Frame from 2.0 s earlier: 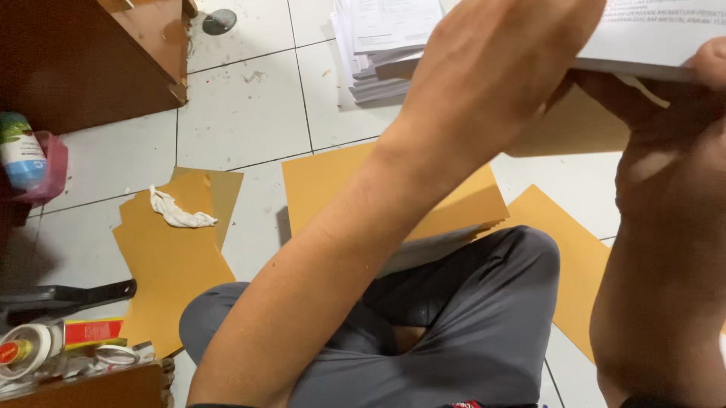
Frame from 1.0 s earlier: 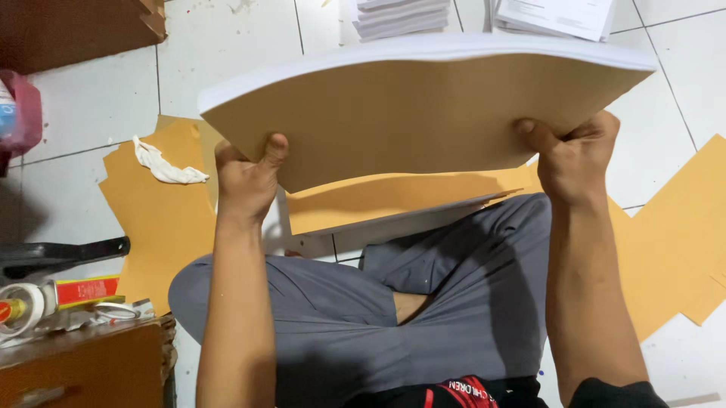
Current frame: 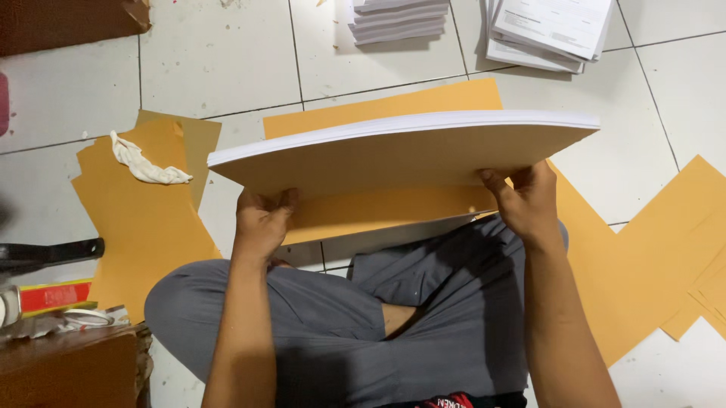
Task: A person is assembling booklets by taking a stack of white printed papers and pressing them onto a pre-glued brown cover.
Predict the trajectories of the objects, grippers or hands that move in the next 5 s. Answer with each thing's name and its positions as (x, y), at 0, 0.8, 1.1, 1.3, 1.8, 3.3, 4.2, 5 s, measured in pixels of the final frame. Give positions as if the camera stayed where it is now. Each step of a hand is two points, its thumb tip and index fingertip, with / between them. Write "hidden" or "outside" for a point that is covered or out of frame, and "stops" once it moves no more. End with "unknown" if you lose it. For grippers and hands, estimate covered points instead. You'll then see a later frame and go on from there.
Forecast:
white paper stack with tan cover: (399, 153) (381, 157) (381, 156) (385, 158) stops
left hand: (297, 198)/(292, 181) (302, 183)/(295, 174) (315, 195)/(281, 162) (331, 237)/(281, 179) (316, 247)/(300, 212) (304, 250)/(275, 208) (302, 250)/(273, 211) (315, 253)/(292, 215)
right hand: (487, 183)/(504, 155) (468, 157)/(481, 144) (467, 156)/(483, 139) (490, 180)/(506, 153) (477, 217)/(503, 185) (484, 215)/(505, 187) (490, 215)/(504, 192) (608, 195)/(595, 198)

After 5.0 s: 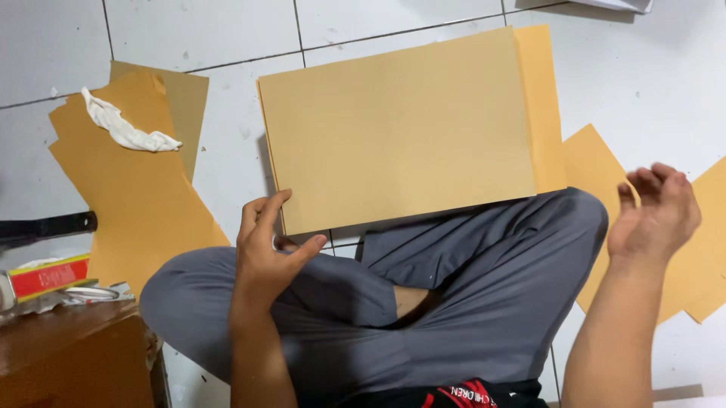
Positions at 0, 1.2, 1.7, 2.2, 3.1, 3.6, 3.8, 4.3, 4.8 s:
orange-brown cover sheet: hidden hidden hidden (460, 141) (407, 142) (415, 132) stops
left hand: (320, 245)/(292, 200) (276, 218)/(240, 199) (356, 253)/(307, 168) (270, 183)/(274, 169) (303, 176)/(267, 148) (377, 227)/(374, 211) (375, 224)/(368, 207) (366, 227)/(360, 210) (360, 229)/(355, 213)

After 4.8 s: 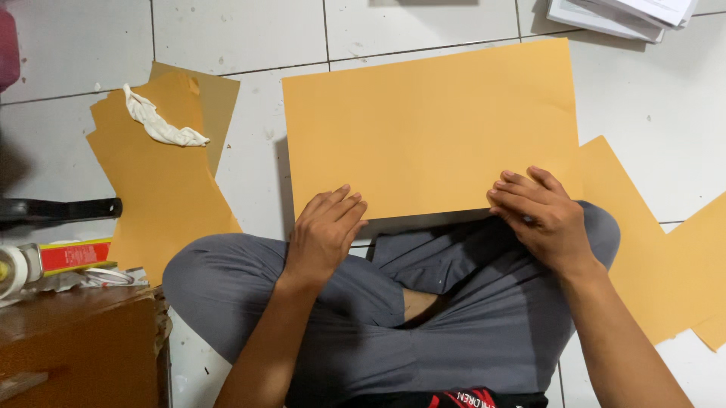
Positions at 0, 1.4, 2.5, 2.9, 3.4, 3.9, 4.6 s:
left hand: (372, 225)/(368, 211) (386, 239)/(383, 205) (362, 211)/(350, 172) (360, 209)/(337, 144) (312, 165)/(300, 139) (313, 165)/(311, 146) (300, 156)/(299, 145)
right hand: (493, 213)/(493, 203) (494, 212)/(502, 205) (500, 179)/(500, 176) (474, 147)/(497, 107) (477, 149)/(500, 107) (475, 152)/(501, 118) (648, 285)/(682, 316)

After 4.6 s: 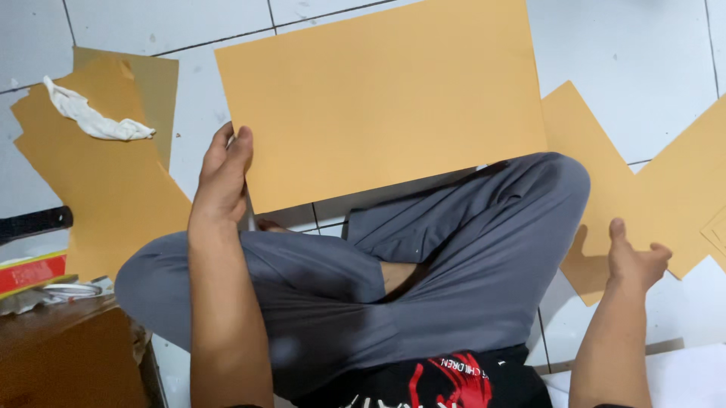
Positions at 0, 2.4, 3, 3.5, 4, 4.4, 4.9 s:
orange-brown cover sheet: (383, 100) (373, 32) stops
white paper stack with tan cover: hidden hidden hidden (330, 87) (305, 272) (354, 305) (570, 209)
left hand: (246, 136)/(247, 124) (145, 122)/(145, 116) (507, 162)/(510, 96) (1, 101)/outside (227, 278)/(236, 183) (232, 382)/(255, 308) (156, 288)/(172, 288)

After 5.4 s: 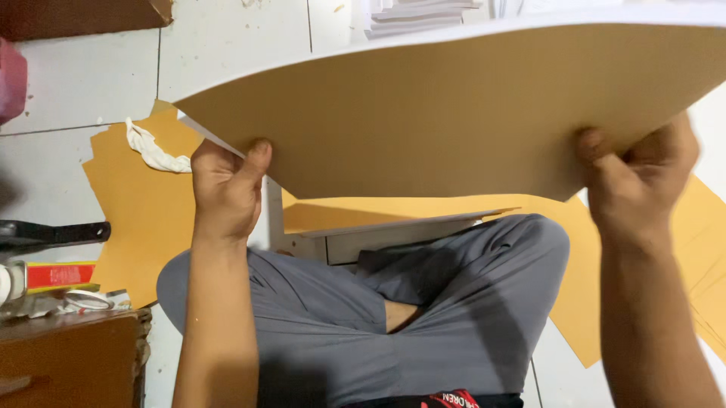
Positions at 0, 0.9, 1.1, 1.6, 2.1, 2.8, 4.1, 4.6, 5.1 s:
orange-brown cover sheet: (397, 211) (397, 211) (397, 211) (397, 211) (397, 211) (397, 211) (397, 211) (497, 143) (500, 143)
white paper stack with tan cover: (442, 108) (424, 154) (424, 151) (420, 152) (414, 145) (395, 147) stops
left hand: (266, 148)/(261, 113) (295, 180)/(287, 156) (295, 188)/(286, 160) (292, 182)/(287, 157) (288, 189)/(285, 179) (295, 165)/(269, 172) (331, 241)/(320, 177) (324, 207)/(301, 167) (308, 175)/(285, 159)
right hand: (596, 138)/(625, 102) (525, 188)/(549, 188) (525, 188)/(543, 185) (526, 180)/(542, 185) (526, 173)/(530, 164) (488, 144)/(479, 135) (476, 225)/(471, 185) (510, 166)/(526, 157) (511, 174)/(529, 174)

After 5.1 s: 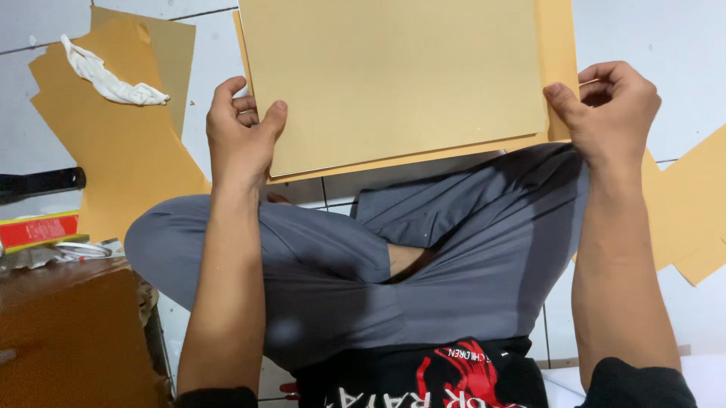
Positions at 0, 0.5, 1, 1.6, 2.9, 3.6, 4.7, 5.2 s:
orange-brown cover sheet: (556, 57) (557, 58) (558, 56) (560, 57) (558, 61) (558, 58) (545, 37) (545, 37)
white paper stack with tan cover: (397, 68) (396, 71) (396, 69) (400, 70) (398, 74) (401, 70) (397, 86) (398, 91)
left hand: (281, 111)/(250, 88) (285, 111)/(269, 89) (285, 112)/(269, 89) (284, 114)/(270, 91) (285, 114)/(271, 89) (285, 114)/(271, 90) (283, 102)/(266, 97) (293, 119)/(266, 91)
right hand: (551, 94)/(576, 93) (564, 83)/(584, 94) (566, 102)/(579, 106) (588, 95)/(576, 118) (578, 99)/(571, 113) (575, 102)/(570, 113) (493, 88)/(532, 73) (486, 96)/(533, 71)

